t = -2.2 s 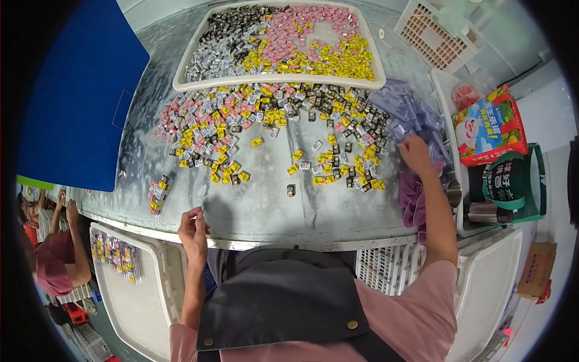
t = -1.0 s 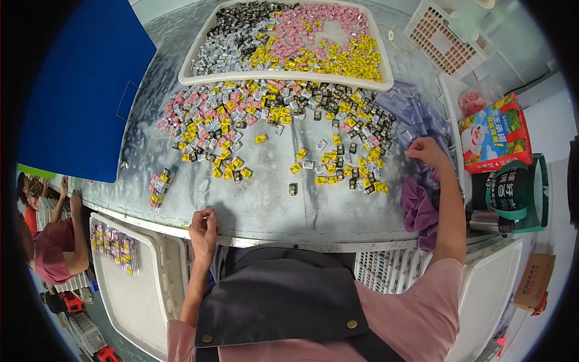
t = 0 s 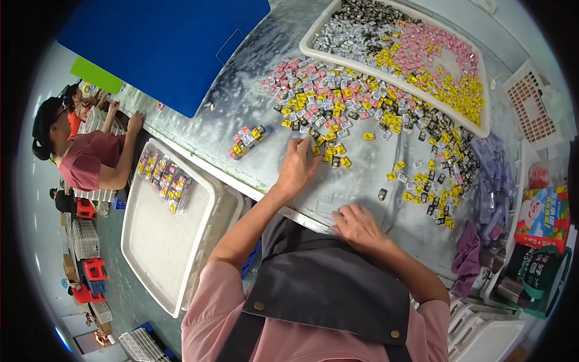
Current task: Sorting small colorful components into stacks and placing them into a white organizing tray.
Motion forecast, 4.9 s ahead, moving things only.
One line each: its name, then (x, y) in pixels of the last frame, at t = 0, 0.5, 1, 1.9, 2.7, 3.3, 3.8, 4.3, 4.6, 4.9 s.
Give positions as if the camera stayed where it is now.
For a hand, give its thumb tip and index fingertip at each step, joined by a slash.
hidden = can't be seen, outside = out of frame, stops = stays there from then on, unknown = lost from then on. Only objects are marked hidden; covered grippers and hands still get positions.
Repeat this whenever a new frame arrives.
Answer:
left hand: (316, 158)/(309, 140) (360, 150)/(362, 132) (360, 152)/(349, 121) (365, 164)/(369, 147) (354, 164)/(356, 147) (358, 160)/(361, 145) (362, 160)/(366, 146) (360, 162)/(363, 148) (353, 158)/(358, 144) (358, 147)/(366, 138)
right hand: (340, 225)/(337, 213) (377, 151)/(378, 133) (376, 132)/(379, 116) (378, 164)/(380, 151) (373, 164)/(379, 153) (380, 159)/(383, 145) (393, 163)/(393, 148) (372, 164)/(371, 149) (370, 163)/(371, 148) (364, 159)/(372, 147)

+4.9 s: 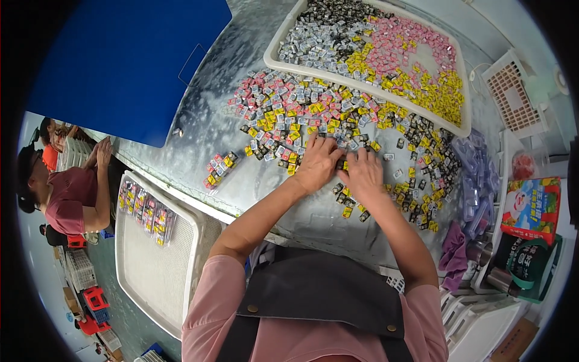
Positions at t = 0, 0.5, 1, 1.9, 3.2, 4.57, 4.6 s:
left hand: (336, 161)/(343, 151) (327, 170)/(331, 152) (333, 165)/(342, 150) (327, 170)/(331, 157) (314, 177)/(315, 167) (326, 176)/(330, 155) (327, 176)/(331, 155)
right hand: (343, 172)/(350, 159) (354, 176)/(360, 158) (361, 180)/(366, 165) (359, 192)/(362, 187) (383, 130)/(382, 124) (362, 181)/(369, 164) (362, 182)/(370, 165)

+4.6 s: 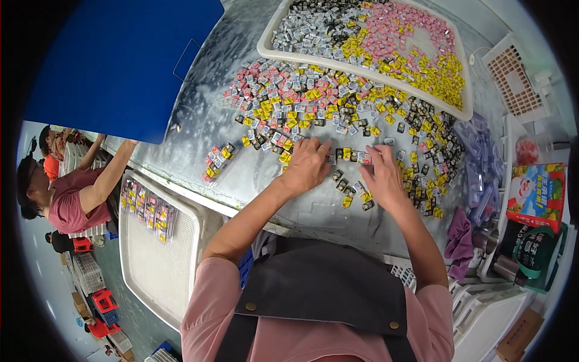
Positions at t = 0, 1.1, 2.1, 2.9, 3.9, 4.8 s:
clear plastic blister tray: (327, 214) (328, 211) (337, 196) stops
left hand: (327, 165)/(330, 142) (313, 211)/(317, 201) (327, 165)/(330, 149) (305, 160)/(310, 139) (332, 156)/(340, 142) (329, 162)/(337, 152)
right hand: (363, 169)/(370, 151) (356, 200)/(350, 190) (375, 168)/(376, 157) (381, 164)/(388, 147) (358, 163)/(356, 147) (358, 166)/(355, 152)

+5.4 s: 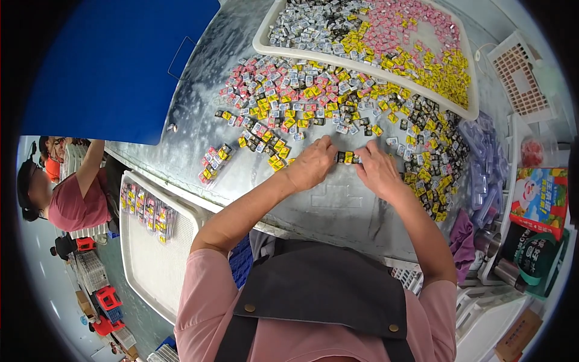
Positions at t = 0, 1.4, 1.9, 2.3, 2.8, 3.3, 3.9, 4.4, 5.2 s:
row of pink, grey, black and yellow pieces: (348, 157) (336, 199) stops
left hand: (330, 163)/(336, 151) (317, 210)/(323, 195) (306, 216)/(315, 200) (333, 221)/(338, 195) (331, 218)/(337, 193) (331, 213)/(337, 192) (333, 215)/(338, 196) (296, 153)/(296, 132) (322, 139)/(327, 121)
right hand: (359, 166)/(359, 156) (356, 206)/(355, 191) (362, 211)/(361, 200) (344, 223)/(346, 194) (349, 213)/(346, 191) (351, 210)/(348, 194) (349, 215)/(345, 200) (313, 168)/(305, 156) (343, 134)/(337, 119)

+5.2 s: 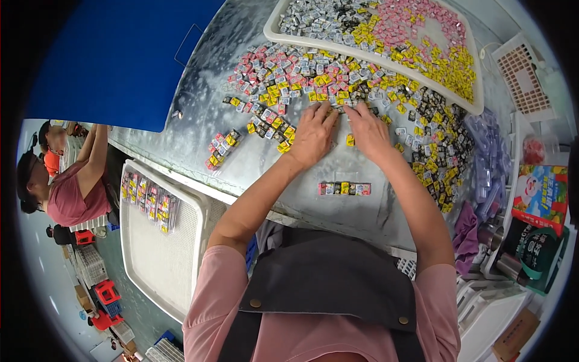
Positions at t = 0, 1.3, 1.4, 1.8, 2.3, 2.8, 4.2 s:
short row of black, yellow and grey pieces: hidden (365, 144) (365, 146) (364, 149) (346, 176) stops
left hand: (331, 128)/(336, 110) (355, 137)/(360, 124) (355, 146)/(362, 133) (351, 150)/(356, 140) (335, 181)/(338, 170) (335, 183)/(340, 173) (315, 202)/(322, 185)
right hand: (352, 123)/(347, 109) (366, 150)/(368, 137) (367, 152)/(368, 137) (368, 156)/(367, 142) (349, 182)/(348, 171) (354, 191)/(350, 176) (334, 220)/(335, 186)

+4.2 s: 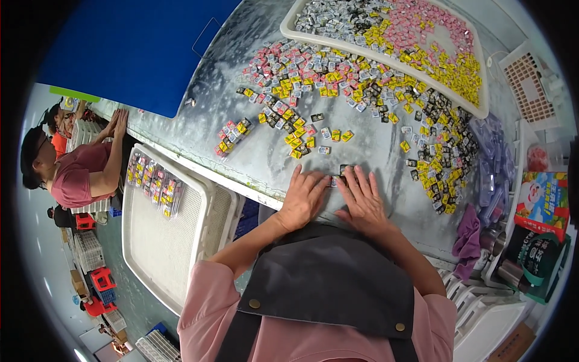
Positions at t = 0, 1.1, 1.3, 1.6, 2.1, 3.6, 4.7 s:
clear plastic blister tray: (346, 182) (346, 182) (353, 180) (347, 181) (242, 135) (231, 137) (231, 137)
row of pink, grey, black and yellow pieces: (344, 183) (344, 183) (353, 182) (347, 184) (244, 137) (233, 139) (233, 139)
short row of black, yellow and grey pieces: (349, 170) (349, 170) (355, 171) (349, 172) (237, 128) (226, 131) (226, 131)
left hand: (319, 195)/(328, 178) (321, 188)/(319, 170) (325, 177)/(321, 171) (319, 176)/(318, 175) (220, 153)/(224, 153) (282, 165)/(283, 161) (324, 178)/(323, 171)
right hand: (338, 215)/(340, 179) (376, 183)/(382, 164) (383, 181)/(385, 176) (376, 181)/(375, 181) (267, 114)/(268, 115) (472, 186)/(478, 183) (373, 190)/(369, 184)

